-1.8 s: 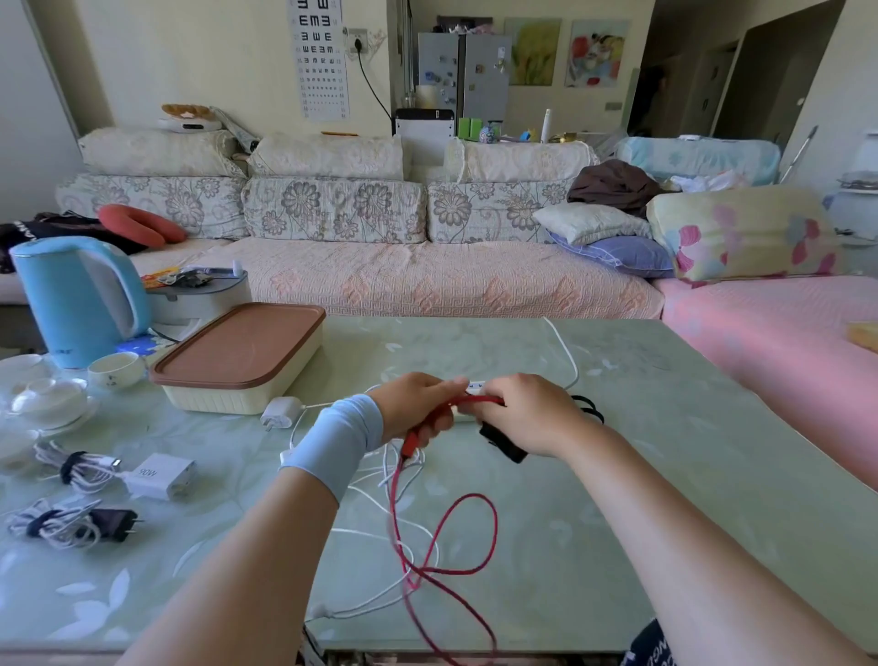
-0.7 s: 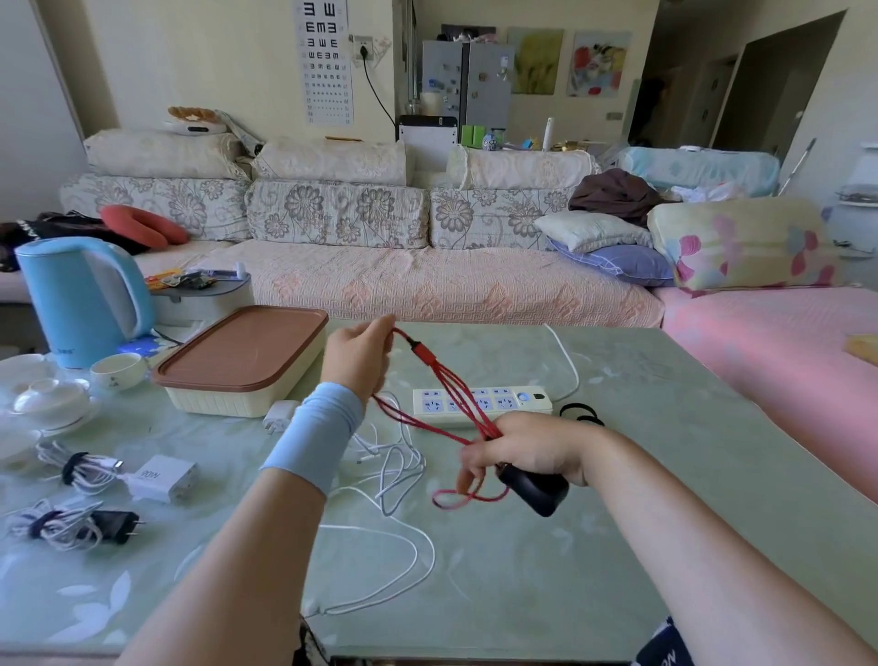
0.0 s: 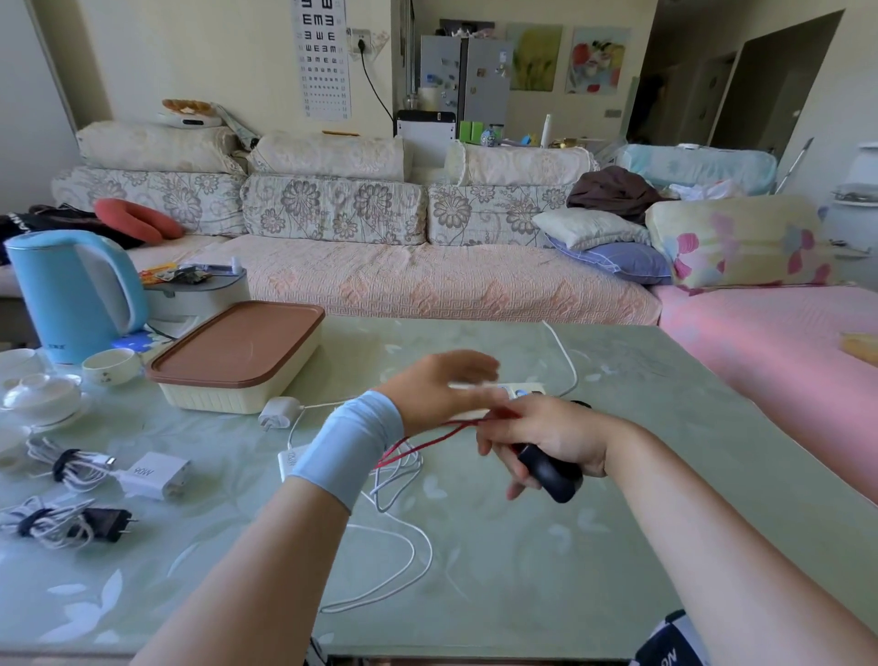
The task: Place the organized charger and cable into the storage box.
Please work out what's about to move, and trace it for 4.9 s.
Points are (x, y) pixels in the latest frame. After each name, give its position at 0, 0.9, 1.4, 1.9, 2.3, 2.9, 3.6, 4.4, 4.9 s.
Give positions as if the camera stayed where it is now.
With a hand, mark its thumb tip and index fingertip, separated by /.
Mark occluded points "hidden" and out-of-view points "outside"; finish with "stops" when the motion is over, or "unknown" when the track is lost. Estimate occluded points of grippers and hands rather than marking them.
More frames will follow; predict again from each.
black charger with red cable: (538, 467) (483, 419) (468, 424) (474, 428) (487, 404) (440, 397) (420, 417) (444, 435) (447, 402)
left hand: (498, 395)/(499, 376) (458, 332)/(488, 363) (442, 314)/(455, 354) (440, 324)/(443, 360) (462, 336)/(490, 368) (444, 364)/(451, 373) (429, 382)/(435, 389) (460, 396)/(473, 400) (462, 364)/(468, 381)
right hand: (480, 431)/(486, 453) (430, 413)/(471, 456) (431, 431)/(444, 457) (452, 447)/(450, 463) (468, 426)/(469, 439) (510, 379)/(495, 398) (503, 450)/(511, 460) (460, 381)/(481, 381) (463, 368)/(487, 392)

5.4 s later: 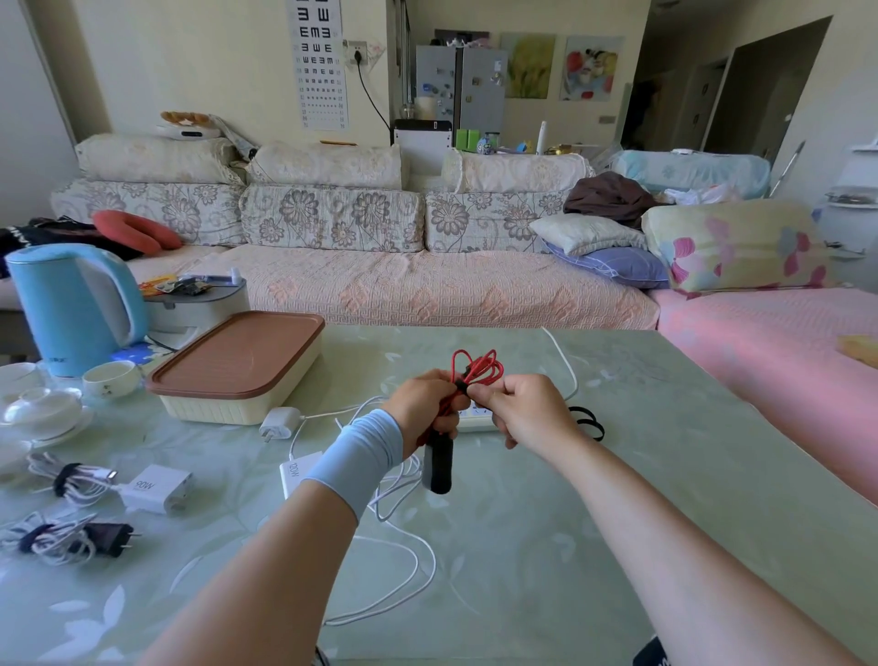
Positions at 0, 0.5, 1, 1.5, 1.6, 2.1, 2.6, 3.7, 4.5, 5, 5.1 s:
black charger with red cable: (443, 419) (446, 426) (455, 414) (443, 399) (446, 405) (456, 429) (459, 425) (421, 431) (427, 431) (446, 428) (443, 429)
black cable tie strap: (464, 387) (457, 374) (458, 383) (459, 392) (460, 393) (454, 424) (459, 417) (439, 409) (444, 394) (464, 400) (463, 401)
left hand: (451, 392)/(471, 386) (466, 384)/(469, 387) (465, 360)/(479, 383) (445, 357)/(452, 382) (458, 366)/(458, 389) (466, 396)/(440, 425) (458, 385)/(447, 416) (429, 392)/(432, 411) (442, 373)/(452, 394) (464, 374)/(471, 398) (465, 374)/(472, 399)
right hand: (469, 384)/(478, 406) (467, 376)/(465, 386) (473, 369)/(486, 386) (455, 410)/(451, 416) (459, 415)/(455, 412) (485, 414)/(463, 403) (469, 414)/(467, 392) (440, 422)/(439, 413) (444, 403)/(455, 406) (464, 421)/(470, 417) (464, 421)/(470, 415)

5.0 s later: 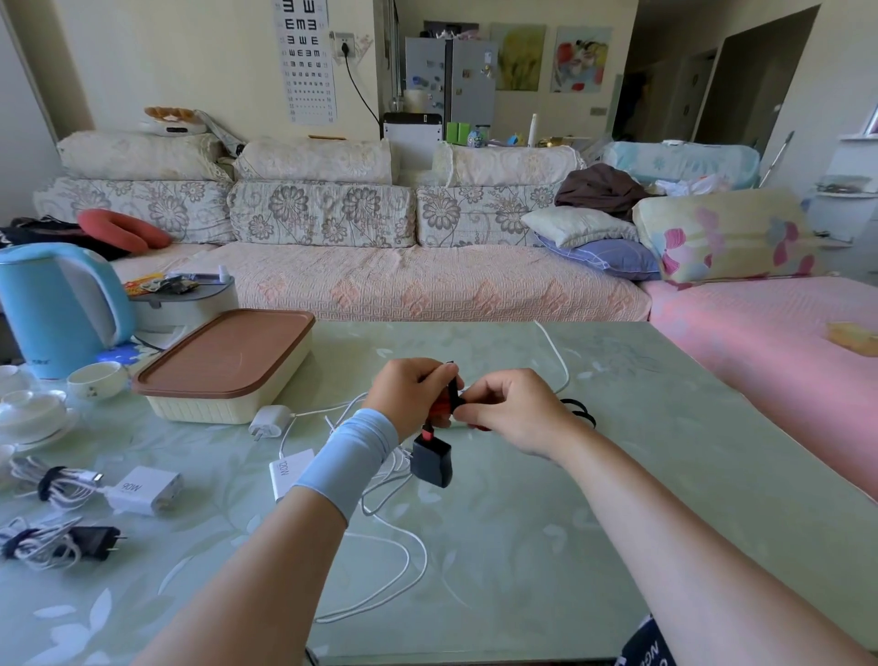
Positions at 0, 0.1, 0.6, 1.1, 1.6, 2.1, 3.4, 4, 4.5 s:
black charger with red cable: (435, 423) (433, 424) (424, 429) (422, 433) (422, 437) (419, 438) (327, 403) (138, 440) (153, 458)
black cable tie strap: (453, 394) (452, 395) (447, 393) (445, 404) (457, 404) (453, 406) (341, 373) (138, 423) (145, 450)
left hand: (453, 368)/(460, 393) (453, 368)/(461, 393) (448, 396)/(448, 401) (446, 396)/(443, 387) (454, 400)/(460, 408) (447, 405)/(453, 411) (348, 372)/(348, 371) (149, 415)/(140, 394) (143, 448)/(108, 430)
right hand: (454, 415)/(459, 411) (454, 415)/(459, 410) (452, 413)/(457, 406) (451, 407)/(459, 399) (458, 405)/(457, 397) (465, 423)/(455, 401) (346, 444)/(353, 408) (217, 417)/(205, 422) (225, 429)/(217, 430)

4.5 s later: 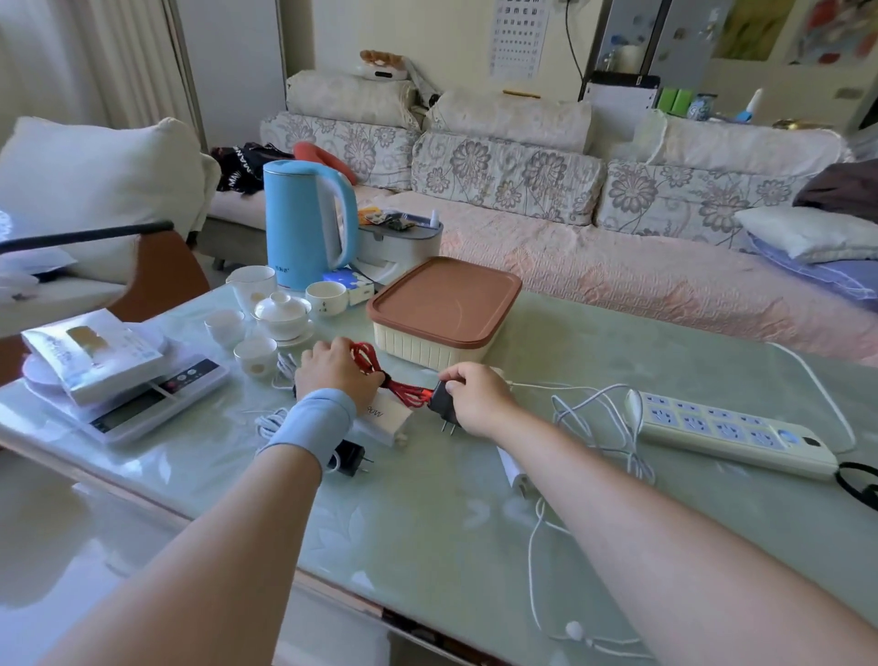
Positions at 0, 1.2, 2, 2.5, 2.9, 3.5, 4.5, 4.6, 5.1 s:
large white 120W charger with cable: (514, 470) (531, 459) (679, 498) (616, 503) (597, 486) (574, 516) stops
small white charger with cable: (498, 384) (498, 384) hidden hidden (506, 414) (729, 467) hidden hidden hidden
left hand: (379, 375)/(350, 349) (553, 490)/(557, 431) (558, 387)/(593, 380) (504, 401)/(527, 378) (524, 369)/(526, 379) (763, 407)/(750, 409) (737, 453)/(738, 477) (754, 459)/(749, 482) (708, 476)/(708, 488)
right hand: (456, 379)/(442, 377) (642, 490)/(618, 471) (693, 480)/(664, 454) (629, 479)/(599, 465) (642, 479)/(596, 456) (734, 358)/(702, 372) (831, 479)/(786, 444) (780, 484)/(736, 462) (795, 494)/(766, 481)

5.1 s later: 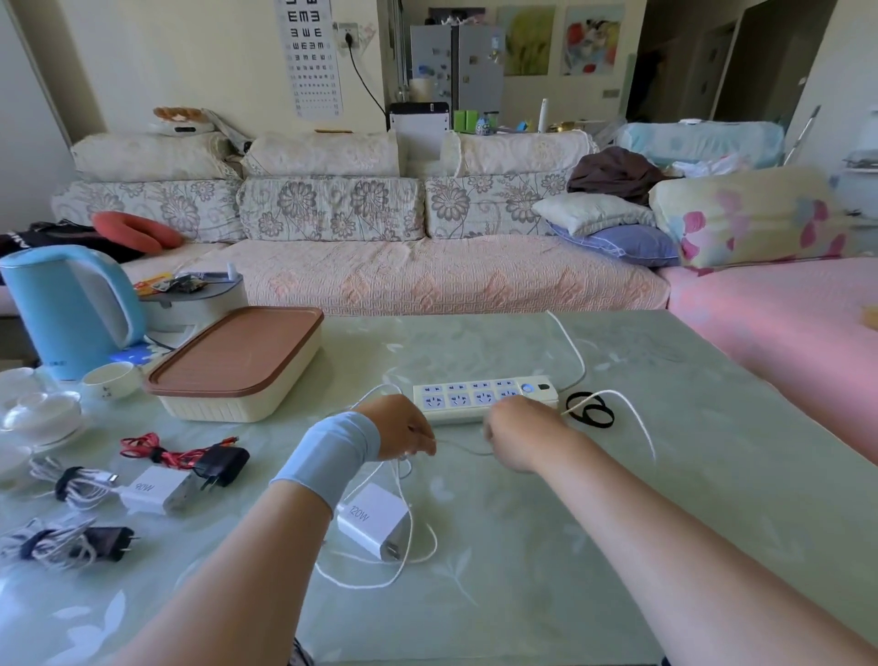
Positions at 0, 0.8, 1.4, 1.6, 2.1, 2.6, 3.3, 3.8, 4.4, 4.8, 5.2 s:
large white 120W charger with cable: (373, 519) (373, 519) (373, 519) (434, 482) (432, 482) (442, 472) (432, 484) (440, 487) (454, 468) (399, 456) (401, 452)
left hand: (431, 446)/(433, 455) (387, 385)/(387, 409) (459, 394)/(462, 409) (432, 362)/(440, 379) (454, 382)/(450, 407) (396, 342)/(405, 358) (400, 390)/(446, 395) (446, 404)/(450, 420) (348, 380)/(359, 391) (355, 374)/(399, 361) (426, 375)/(426, 373)
right hand: (499, 437)/(490, 432) (496, 389)/(492, 414) (501, 344)/(476, 332) (501, 351)/(472, 342) (459, 388)/(447, 399) (488, 335)/(523, 355) (474, 327)/(475, 361) (462, 406)/(418, 368) (461, 333)/(458, 357) (454, 326)/(433, 344) (498, 318)/(473, 333)

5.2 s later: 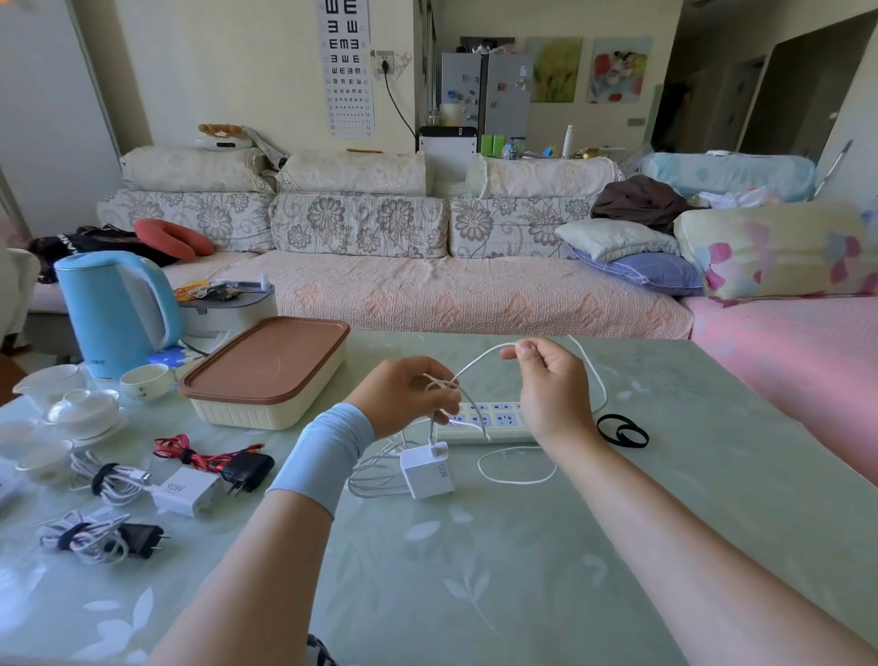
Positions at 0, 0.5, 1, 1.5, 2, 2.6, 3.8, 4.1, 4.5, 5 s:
small white charger with cable: hidden hidden hidden hidden hidden (642, 539) (597, 508) (594, 490) (611, 489) (568, 509)
left hand: (454, 395)/(454, 393) (440, 386)/(442, 399) (432, 398)/(402, 401) (418, 400)/(403, 361) (376, 316)/(380, 320) (365, 358)/(383, 349) (547, 471)/(550, 423) (534, 419)/(527, 426) (460, 360)/(464, 386) (466, 333)/(473, 347)
right hand: (527, 343)/(502, 357) (476, 395)/(460, 384) (515, 372)/(500, 384) (517, 332)/(502, 342) (501, 383)/(509, 325) (483, 446)/(492, 458) (564, 452)/(553, 473) (559, 423)/(552, 439) (570, 405)/(570, 427) (478, 413)/(499, 440)

